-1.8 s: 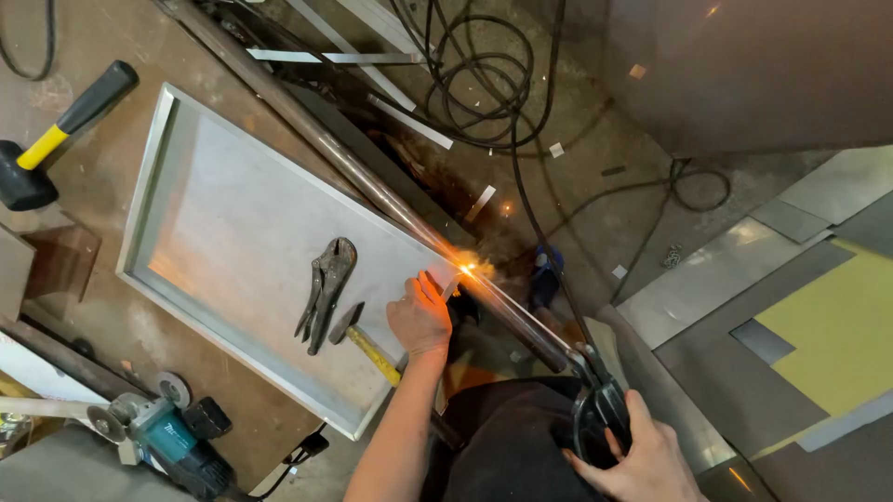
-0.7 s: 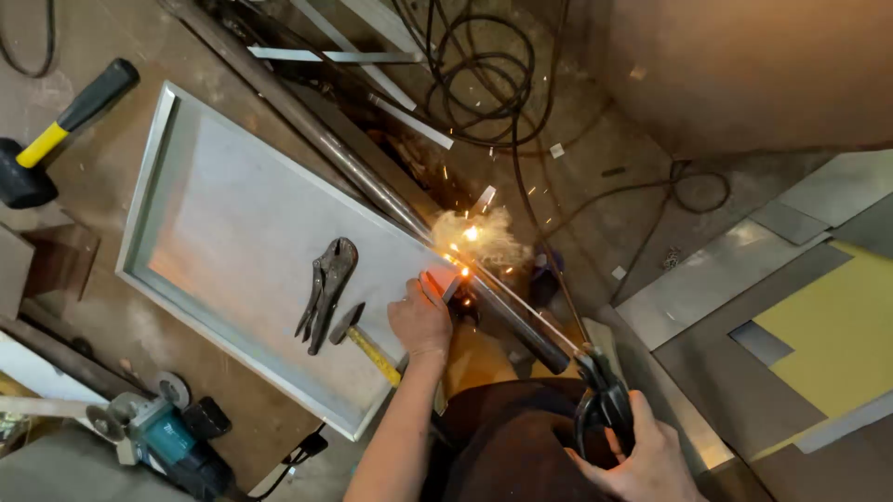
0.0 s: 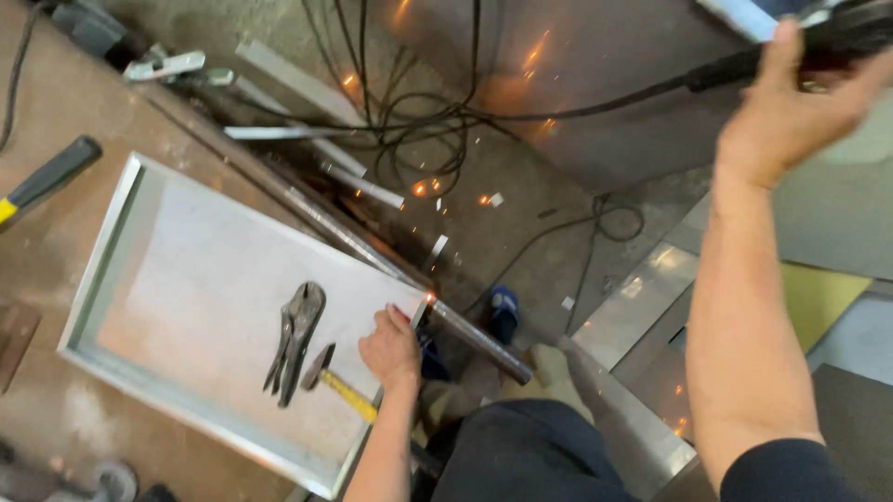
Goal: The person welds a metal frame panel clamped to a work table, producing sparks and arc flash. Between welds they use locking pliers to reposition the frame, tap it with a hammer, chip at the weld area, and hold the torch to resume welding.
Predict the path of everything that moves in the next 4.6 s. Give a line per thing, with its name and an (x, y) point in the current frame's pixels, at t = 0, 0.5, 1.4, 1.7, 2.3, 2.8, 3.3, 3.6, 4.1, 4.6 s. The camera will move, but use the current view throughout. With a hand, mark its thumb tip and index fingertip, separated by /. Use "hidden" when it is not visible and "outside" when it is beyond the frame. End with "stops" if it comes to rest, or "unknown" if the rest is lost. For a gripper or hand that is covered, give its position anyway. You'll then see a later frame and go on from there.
black welding electrode holder: (826, 39) (645, 165) stops
rectangular steel tray panel: (237, 321) (250, 326) (261, 313) (250, 314) (251, 316) (253, 313) (261, 322) (256, 314) (264, 315) (267, 328)
small yellow-handled steel hammer: (356, 400) (356, 400) (492, 365) (486, 351) (461, 332) (454, 335) (453, 333) (453, 333) (511, 347) (495, 355)
left hand: (393, 308)/(391, 322) (397, 305)/(402, 317) (435, 321)/(427, 330) (424, 325)/(416, 334) (424, 324)/(405, 349) (425, 324)/(408, 348) (428, 329)/(411, 351) (428, 325)/(411, 349) (431, 290)/(435, 280) (402, 336)/(400, 356)
right hand: (782, 31)/(846, 24) (638, 144)/(651, 140) (498, 360)/(510, 356) (495, 343)/(506, 337) (462, 330)/(482, 330) (466, 332)/(485, 335) (464, 331)/(482, 333) (467, 331)/(486, 330) (506, 343)/(520, 348) (495, 363)/(506, 352)

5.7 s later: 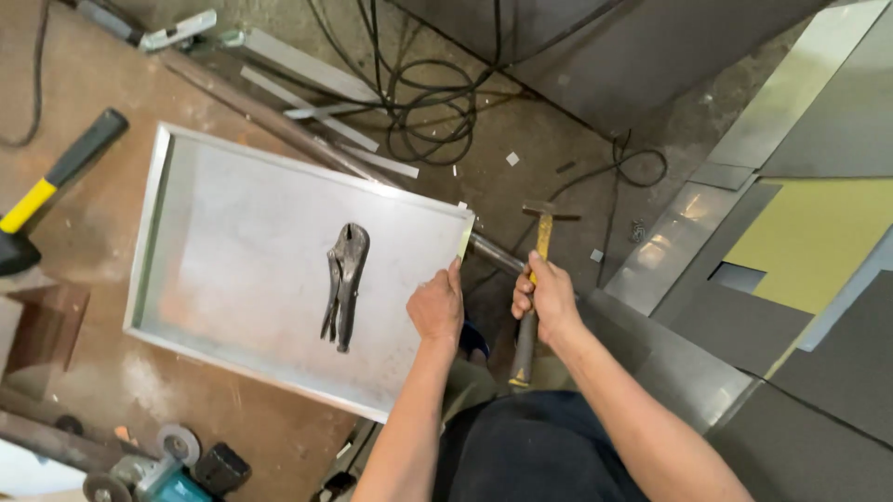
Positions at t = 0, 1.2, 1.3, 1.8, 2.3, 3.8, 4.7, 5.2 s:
rectangular steel tray panel: (296, 269) (303, 258) (303, 258) (305, 246) (305, 249) (332, 283) (313, 241) (303, 237)
small yellow-handled steel hammer: (540, 258) (532, 186) (530, 203) (538, 209) (536, 218) (404, 234) (415, 246) (489, 278)
left hand: (455, 263)/(446, 286) (458, 253)/(454, 279) (458, 257)/(454, 280) (459, 243)/(458, 266) (467, 281)/(459, 300) (417, 408)/(417, 399) (339, 369)/(326, 367) (385, 299)/(379, 303)
right hand: (530, 251)/(525, 272) (529, 212)/(551, 213) (532, 220)/(548, 224) (535, 231)/(543, 224) (533, 234)/(551, 233) (421, 262)/(432, 250) (424, 286)/(445, 269) (480, 288)/(499, 285)

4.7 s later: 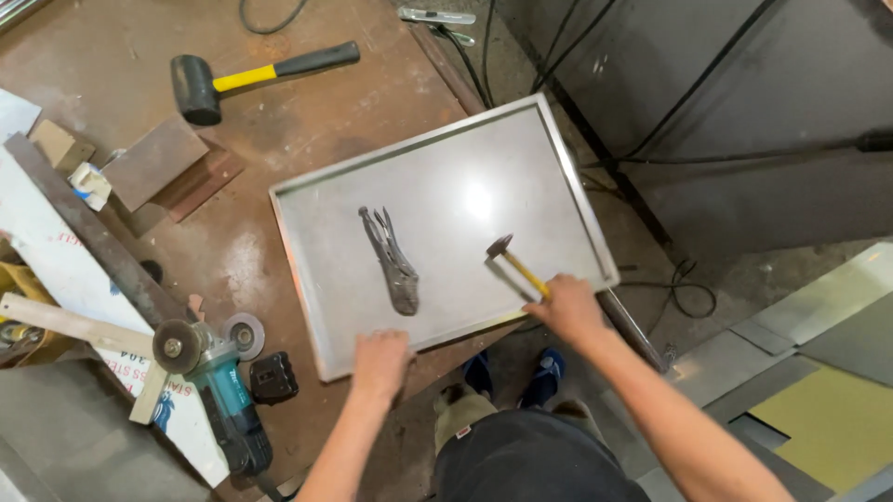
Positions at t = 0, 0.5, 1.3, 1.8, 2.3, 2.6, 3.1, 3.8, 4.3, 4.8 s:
rectangular steel tray panel: (440, 234) (446, 226) (480, 216) (491, 223) (490, 222) (480, 227) (464, 241) stops
small yellow-handled steel hammer: (532, 278) (609, 330) (661, 375) (674, 362) (647, 388) (609, 373) (623, 360) (552, 304) (632, 287) (632, 287)
metal locking pliers: (392, 264) (392, 264) (392, 264) (392, 264) (392, 264) (392, 264) (398, 262) (425, 268) (589, 338) (590, 322)
left hand: (412, 356)/(400, 348) (494, 310)/(482, 312) (571, 308)/(551, 299) (579, 309)/(559, 299) (567, 305)/(552, 307) (570, 310)/(552, 315) (384, 257)/(407, 233) (414, 304)/(396, 287) (556, 387)/(549, 298) (593, 379)/(563, 287)
right hand: (524, 316)/(548, 310) (591, 338)/(606, 343) (625, 389)/(632, 405) (630, 371)/(635, 389) (595, 382)/(596, 387) (569, 357)/(564, 365) (589, 352)/(588, 368) (489, 333)/(495, 313) (587, 349)/(564, 346) (582, 320)/(568, 321)

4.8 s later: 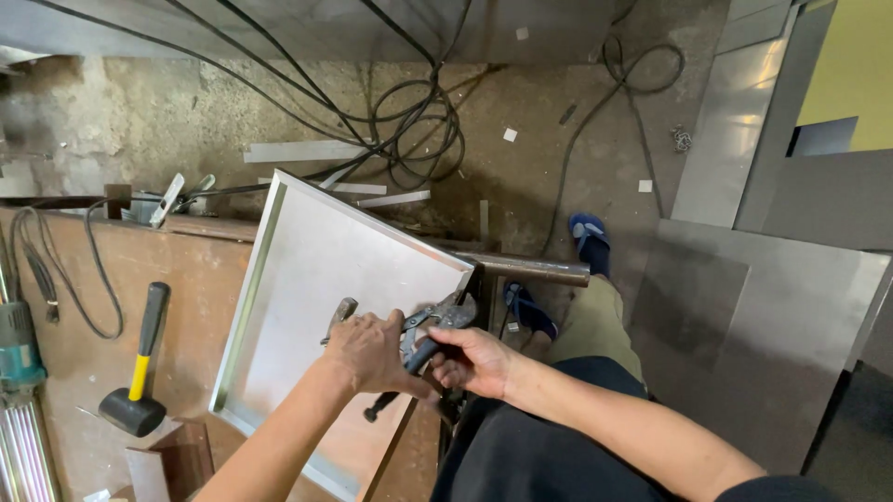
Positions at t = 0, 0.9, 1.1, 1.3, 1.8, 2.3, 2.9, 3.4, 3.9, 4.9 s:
rectangular steel tray panel: (339, 335) (339, 335) (339, 335) (339, 335) (339, 335) (360, 337) (342, 372) (345, 359) stops
small yellow-handled steel hammer: (349, 319) (349, 319) (349, 319) (349, 319) (361, 363) (439, 288) (539, 225) (503, 198) (492, 132) (487, 204)
metal locking pliers: (423, 343) (436, 350) (438, 342) (429, 350) (322, 395) (363, 439) stops
left hand: (433, 411)/(388, 329) (446, 408)/(412, 345) (450, 388)/(431, 331) (434, 409)/(411, 335) (355, 404)/(316, 399) (489, 365)/(459, 368) (452, 337)/(441, 357) (450, 321)/(441, 346) (453, 306)/(445, 327) (461, 308)/(451, 330)
right hand: (437, 329)/(428, 340) (439, 331)/(447, 349) (442, 319)/(458, 338) (433, 343)/(441, 365) (397, 381)/(416, 357) (482, 292)/(499, 265) (570, 255)/(581, 245) (534, 239)/(531, 225) (530, 188)/(528, 168) (539, 265)/(526, 236)

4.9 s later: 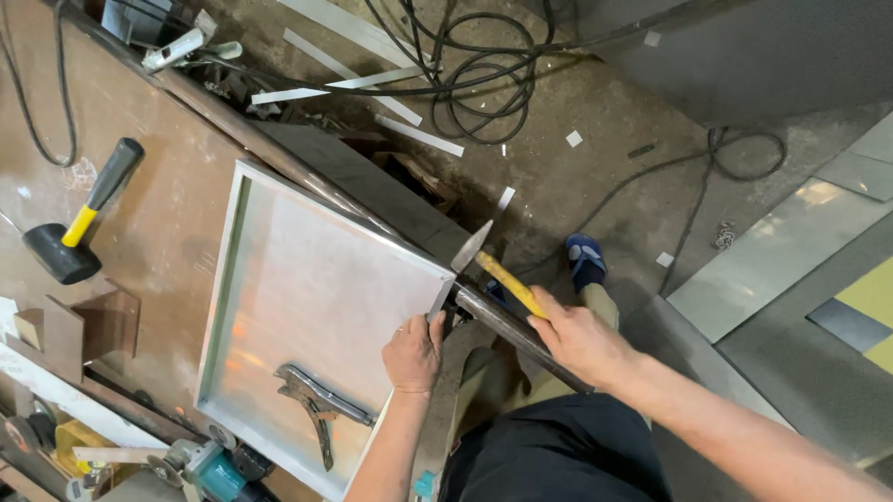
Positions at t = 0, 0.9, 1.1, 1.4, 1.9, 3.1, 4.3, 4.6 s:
rectangular steel tray panel: (318, 328) (314, 326) (315, 333) (314, 336) (326, 338) (319, 350) stops
small yellow-handled steel hammer: (515, 286) (510, 289) (539, 269) (572, 308) (591, 355) (327, 326) (310, 334) (310, 334)
metal locking pliers: (320, 404) (320, 404) (320, 404) (320, 404) (320, 404) (315, 395) (384, 359) (395, 346)
left hand: (441, 313)/(425, 330) (441, 316)/(424, 334) (440, 311)/(424, 327) (430, 294)/(414, 314) (459, 258)/(426, 214) (337, 378)/(309, 392) (367, 350)/(391, 294) (365, 331)/(394, 292)
right hand: (534, 324)/(533, 284) (525, 323)/(525, 287) (550, 303)/(557, 270) (563, 340)/(570, 307) (575, 370)/(597, 343) (347, 350)/(354, 322) (412, 312)/(397, 329) (426, 327)/(414, 349)

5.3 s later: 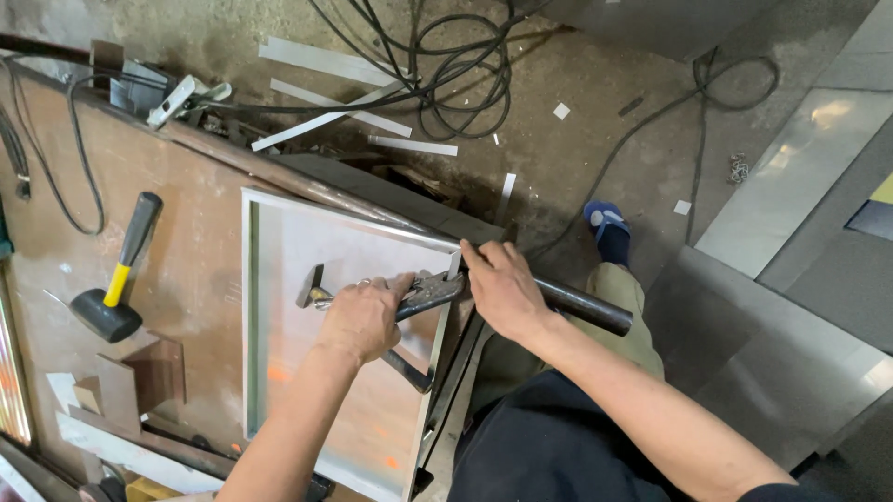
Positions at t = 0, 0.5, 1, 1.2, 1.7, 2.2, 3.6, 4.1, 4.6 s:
rectangular steel tray panel: (346, 346) (346, 346) (346, 346) (346, 346) (321, 361) (316, 370) (328, 376) stops
small yellow-handled steel hammer: (329, 298) (329, 298) (340, 314) (378, 311) (531, 244) (485, 251) (524, 211) (504, 240) (501, 271)
metal locking pliers: (407, 298) (331, 391) (287, 436) (248, 420) stops
left hand: (386, 314)/(406, 273) (459, 388)/(429, 331) (381, 409)/(343, 387) (389, 366)/(359, 362) (456, 281)/(438, 294) (424, 325)/(370, 279) (436, 327)/(379, 264) (442, 323)/(386, 265) (450, 319)/(400, 257)
right hand: (472, 276)/(465, 244) (378, 327)/(404, 309) (391, 314)/(402, 302) (446, 314)/(453, 292) (577, 271)/(584, 247) (530, 286)/(509, 248) (555, 250)/(544, 203) (544, 272)/(519, 226) (539, 300)/(516, 260)

